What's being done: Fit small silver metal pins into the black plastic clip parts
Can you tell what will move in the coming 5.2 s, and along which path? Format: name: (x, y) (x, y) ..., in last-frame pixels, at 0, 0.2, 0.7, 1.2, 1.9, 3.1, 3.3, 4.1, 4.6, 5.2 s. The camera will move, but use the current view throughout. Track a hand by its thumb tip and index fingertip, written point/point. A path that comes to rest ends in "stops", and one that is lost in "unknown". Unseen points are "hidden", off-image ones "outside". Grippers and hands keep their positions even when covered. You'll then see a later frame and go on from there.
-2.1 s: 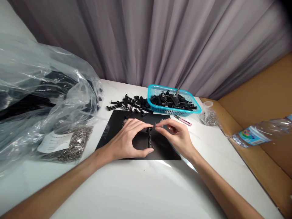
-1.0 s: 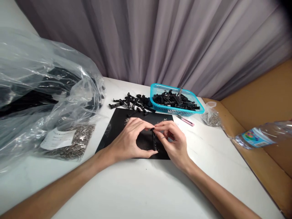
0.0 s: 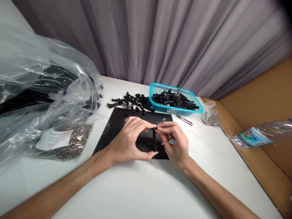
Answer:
black plastic clip part: (154, 140) (154, 141) (153, 139) (152, 136) (151, 144) (152, 142) (153, 142) (153, 143) (152, 141) (168, 104)
thin silver metal blade tool: (165, 142) (163, 144) (165, 145) hidden hidden (158, 133) (158, 133) (158, 133) hidden hidden
left hand: (154, 148)/(157, 129) (153, 148)/(156, 130) (152, 147)/(154, 130) (152, 147)/(152, 127) (149, 152)/(153, 136) (152, 154)/(153, 134) (152, 154)/(153, 133) (153, 153)/(154, 131) (151, 150)/(153, 132) (140, 119)/(138, 111)
right hand: (161, 132)/(159, 133) (160, 133)/(157, 135) (157, 136)/(152, 133) (158, 127)/(155, 120) (153, 135)/(152, 126) (161, 125)/(155, 134) (161, 125)/(153, 134) (161, 125)/(152, 134) (167, 120)/(164, 129) (165, 105)/(163, 100)

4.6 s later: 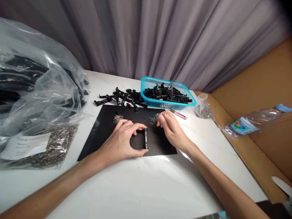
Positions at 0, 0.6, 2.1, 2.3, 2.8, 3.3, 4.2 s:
black plastic clip part: (146, 139) (160, 99) hidden hidden hidden hidden hidden
black plastic clip part: hidden hidden (142, 123) (141, 127) (144, 128) (144, 125) (143, 135)
left hand: (145, 149)/(146, 129) (131, 116)/(128, 109) (141, 129)/(143, 115) (143, 131)/(145, 123) (145, 131)/(139, 131) (147, 135)/(146, 132) (144, 136)/(140, 137)
right hand: (159, 117)/(157, 126) (157, 100)/(154, 95) (159, 124)/(158, 126) (156, 128)/(155, 129) (155, 129)/(153, 125) (153, 128)/(153, 123) (155, 127)/(153, 121)

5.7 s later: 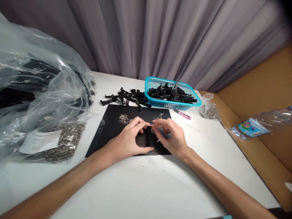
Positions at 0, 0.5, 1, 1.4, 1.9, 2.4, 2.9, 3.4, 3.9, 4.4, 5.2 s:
black plastic clip part: (149, 136) (149, 138) (149, 138) (149, 138) (149, 136) (149, 137) (148, 137) (150, 137) (150, 137) (150, 138) (133, 113)
thin silver metal blade tool: (160, 139) (159, 143) (158, 143) (155, 145) (155, 139) (154, 143) (155, 145) (160, 131) (152, 128) (153, 128) (148, 138)
left hand: (153, 148)/(152, 128) (154, 150)/(150, 133) (156, 150)/(150, 134) (155, 148)/(150, 135) (155, 147)/(151, 132) (155, 145)/(151, 133) (154, 146)/(150, 134) (155, 149)/(150, 133) (155, 149)/(150, 133) (154, 149)/(151, 132) (138, 122)/(132, 106)
right hand: (156, 128)/(153, 123) (155, 129)/(150, 127) (155, 130)/(150, 126) (155, 131)/(147, 131) (154, 127)/(150, 127) (153, 130)/(150, 132) (152, 132)/(148, 135) (163, 119)/(159, 131) (154, 126)/(153, 128) (156, 123)/(153, 126) (144, 131)/(141, 132)

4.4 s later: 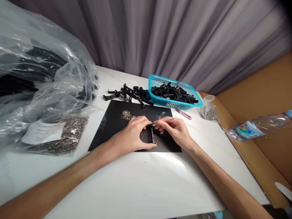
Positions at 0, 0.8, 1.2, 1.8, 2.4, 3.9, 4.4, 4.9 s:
black plastic clip part: (152, 134) (136, 109) (144, 121) (147, 124) (146, 125) (147, 124) (147, 126) (147, 127)
thin silver metal blade tool: (156, 125) (150, 134) (152, 130) hidden hidden hidden hidden (152, 137)
left hand: (156, 145)/(153, 129) (141, 118)/(136, 102) (142, 129)/(148, 113) (147, 132)/(151, 115) (148, 136)/(149, 118) (147, 129)/(150, 114) (146, 128)/(152, 116) (146, 129)/(152, 118)
right hand: (160, 120)/(156, 123) (147, 128)/(144, 129) (153, 129)/(152, 130) (151, 128)/(153, 131) (151, 127)/(153, 130) (149, 132)/(150, 134) (148, 134)/(148, 135) (152, 135)/(148, 139)

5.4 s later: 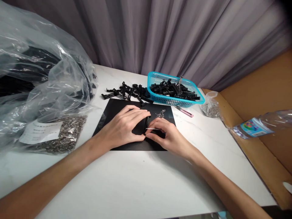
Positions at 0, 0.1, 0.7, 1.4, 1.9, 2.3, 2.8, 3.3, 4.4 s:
thin silver metal blade tool: (151, 129) (151, 127) (157, 122) (149, 132) (155, 128) (163, 104) (172, 79) hidden (141, 128)
left hand: (144, 129)/(152, 116) (144, 128)/(153, 117) (145, 131)/(149, 116) (143, 133)/(145, 116) (145, 133)/(145, 116) (147, 128)/(147, 111) (117, 100)/(118, 93) (115, 102)/(122, 96) (120, 103)/(124, 100)
right hand: (147, 134)/(147, 136) (147, 134)/(148, 136) (150, 125)/(149, 131) (150, 129)/(148, 133) (159, 120)/(155, 129) (145, 127)/(145, 123) (166, 83)/(167, 83) (137, 128)/(133, 116) (143, 123)/(141, 125)

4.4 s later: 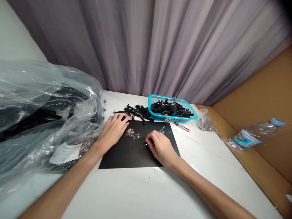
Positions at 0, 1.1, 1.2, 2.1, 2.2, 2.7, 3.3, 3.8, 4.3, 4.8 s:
black plastic clip part: hidden (144, 131) (143, 130) (148, 136) (148, 136) (148, 136) (146, 134) (147, 135) (148, 137) (149, 138)
thin silver metal blade tool: (147, 144) hidden hidden hidden hidden hidden (157, 142) hidden hidden hidden
left hand: (128, 123)/(132, 119) (146, 125)/(149, 123) (149, 130)/(150, 128) (149, 144)/(151, 127) (149, 144)/(152, 126) (149, 144)/(152, 126) (145, 141)/(151, 124) (146, 142)/(152, 124) (147, 143)/(154, 126) (147, 143)/(156, 127)
right hand: (148, 139)/(147, 142) (156, 135)/(156, 136) (157, 133)/(158, 134) (155, 141)/(156, 140) (155, 141)/(155, 141) (163, 132)/(163, 131) (154, 142)/(154, 143) (152, 141)/(154, 141) (151, 143)/(152, 144) (151, 147)/(150, 148)

